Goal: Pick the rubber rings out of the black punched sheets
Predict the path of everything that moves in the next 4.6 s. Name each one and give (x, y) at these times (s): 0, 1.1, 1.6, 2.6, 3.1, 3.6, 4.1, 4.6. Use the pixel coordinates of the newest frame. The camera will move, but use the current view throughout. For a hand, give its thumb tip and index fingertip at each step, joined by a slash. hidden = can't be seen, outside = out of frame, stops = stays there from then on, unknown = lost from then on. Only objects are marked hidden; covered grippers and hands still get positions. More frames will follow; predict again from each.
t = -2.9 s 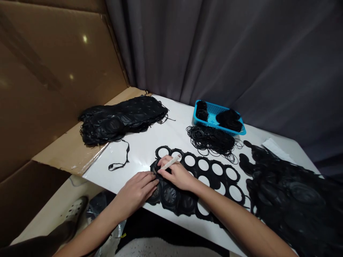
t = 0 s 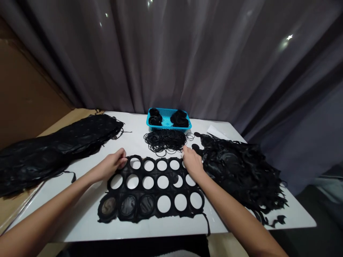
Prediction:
white pen-like picking tool: hidden (191, 184) (225, 170) (154, 199) (172, 160) (138, 193) (132, 219) (149, 161)
black rubber disc: (128, 206) (128, 206) (128, 206) (128, 206) (128, 206) (119, 204) (118, 206) hidden
left hand: (128, 159)/(123, 161) (146, 190)/(155, 173) (135, 190)/(140, 179) (138, 233)/(142, 214) (137, 237)/(141, 217) (125, 243)/(123, 217) (126, 240)/(125, 217) (123, 240)/(122, 218)
right hand: (185, 152)/(184, 152) (186, 173)/(180, 171) (204, 162)/(206, 167) (144, 207)/(144, 209) (160, 162)/(161, 165) (127, 204)/(129, 206) (125, 214)/(123, 216) (137, 165)/(136, 167)

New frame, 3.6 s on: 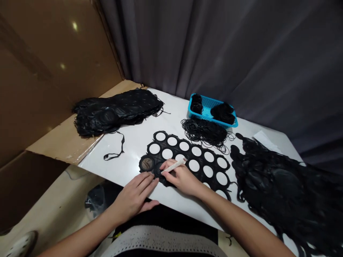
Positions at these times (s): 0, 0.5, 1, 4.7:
white pen-like picking tool: (174, 166) (166, 185) (192, 142) (250, 168)
left hand: (158, 200)/(158, 180) (158, 199)/(159, 181) (156, 198)/(157, 181) (208, 177)/(214, 161)
right hand: (164, 172)/(165, 175) (161, 179)/(158, 180) (180, 142)/(177, 144) (236, 163)/(235, 167)

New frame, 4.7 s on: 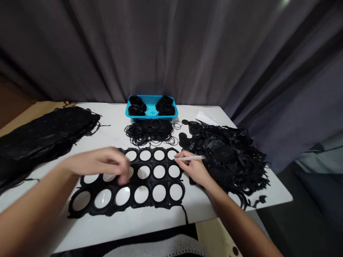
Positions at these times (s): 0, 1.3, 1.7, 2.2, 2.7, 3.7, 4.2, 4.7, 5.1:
white pen-like picking tool: (190, 158) (175, 170) (196, 149) (190, 177) (189, 169) (197, 210) (217, 166) (178, 199) (176, 209)
left hand: (153, 190)/(156, 169) (164, 191)/(170, 171) (163, 192)/(170, 174) (165, 201)/(172, 181) (164, 202)/(171, 182) (163, 222)/(175, 204) (162, 224)/(175, 206) (148, 232)/(157, 207) (148, 227)/(157, 207)
right hand: (178, 160)/(179, 164) (178, 159)/(172, 158) (185, 151)/(186, 154) (176, 177)/(176, 180) (188, 163)/(184, 160) (182, 205)/(181, 209) (207, 163)/(205, 164) (163, 202)/(165, 206) (163, 209)/(162, 212)

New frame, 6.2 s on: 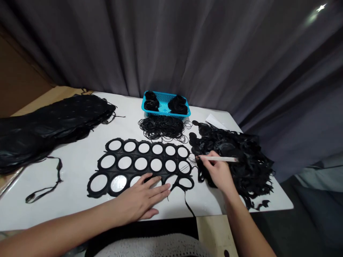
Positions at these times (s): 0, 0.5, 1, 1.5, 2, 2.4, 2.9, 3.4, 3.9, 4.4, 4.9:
white pen-like picking tool: (218, 158) (196, 158) (185, 147) (185, 164) (184, 170) (171, 190) (196, 140) (191, 152) (201, 139) (182, 151) (190, 134)
thin black rubber ring: (188, 164) (175, 167) (172, 163) hidden hidden hidden hidden hidden hidden hidden hidden
thin black rubber ring: hidden hidden hidden (170, 166) (169, 167) (169, 167) (182, 149) (182, 167) (183, 138) hidden hidden
thin black rubber ring: hidden hidden hidden hidden hidden hidden hidden hidden hidden (168, 152) (183, 133)
left hand: (159, 212)/(170, 194) (172, 191)/(176, 189) (181, 197)/(179, 196) (165, 191)/(170, 174) (161, 194)/(168, 177) (158, 192)/(168, 176) (163, 193)/(167, 177) (166, 190)/(174, 175) stops
right hand: (201, 158)/(204, 163) (181, 162)/(187, 166) (173, 152)/(179, 154) (173, 168)/(172, 169) (173, 171)/(175, 175) (173, 178)/(165, 177) (185, 140)/(187, 144) (186, 161)/(189, 161) (185, 136)/(188, 138) (171, 153)/(175, 157) (190, 135)/(186, 134)

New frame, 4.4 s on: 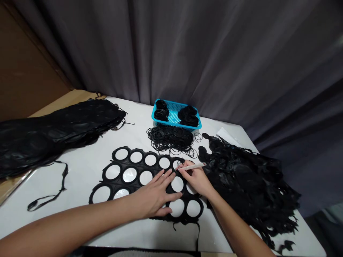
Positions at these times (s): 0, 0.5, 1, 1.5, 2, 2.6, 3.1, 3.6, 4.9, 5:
white pen-like picking tool: (192, 166) (201, 148) (183, 154) (189, 149) (179, 160) (173, 174) (185, 164) (196, 155) (216, 153) (215, 153)
thin black rubber ring: (177, 166) (194, 146) (175, 159) (171, 155) hidden hidden hidden hidden hidden hidden
thin black rubber ring: hidden hidden hidden hidden (162, 166) (164, 165) (171, 161) (177, 157) (197, 150) (195, 150)
left hand: (172, 211)/(182, 194) (172, 211)/(183, 195) (159, 195)/(162, 173) (159, 196)/(161, 174) (158, 196)/(161, 174) (157, 196)/(162, 173) (150, 192)/(159, 179) (148, 192)/(157, 178) (150, 194)/(160, 174) (150, 195)/(160, 174)
right hand: (180, 168)/(184, 172) (202, 149)/(197, 148) (175, 156)/(181, 158) (174, 151)/(180, 153) (168, 162)/(174, 166) (165, 173)/(164, 176) unknown

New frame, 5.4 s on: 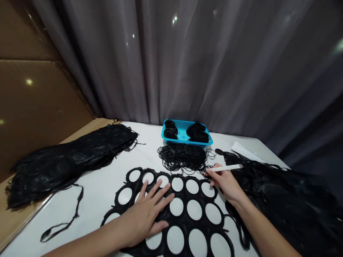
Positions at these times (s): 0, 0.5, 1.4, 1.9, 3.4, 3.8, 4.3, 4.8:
white pen-like picking tool: (225, 168) (209, 171) (197, 216) (194, 239) outside (222, 192) (206, 206) (210, 210)
thin black rubber ring: hidden hidden hidden hidden (180, 247) (204, 194) (179, 216) (182, 214)
left hand: (166, 223)/(176, 197) (168, 221)/(176, 196) (166, 249)/(177, 221) (166, 249)/(177, 222) outside outside (182, 227)/(181, 190) (182, 227)/(185, 193)
right hand: (205, 169)/(214, 174) (208, 170)/(211, 170) (182, 218)/(186, 224) (181, 226)/(179, 230) outside (213, 188)/(213, 194) (186, 217)/(195, 216) (191, 217)/(197, 216)

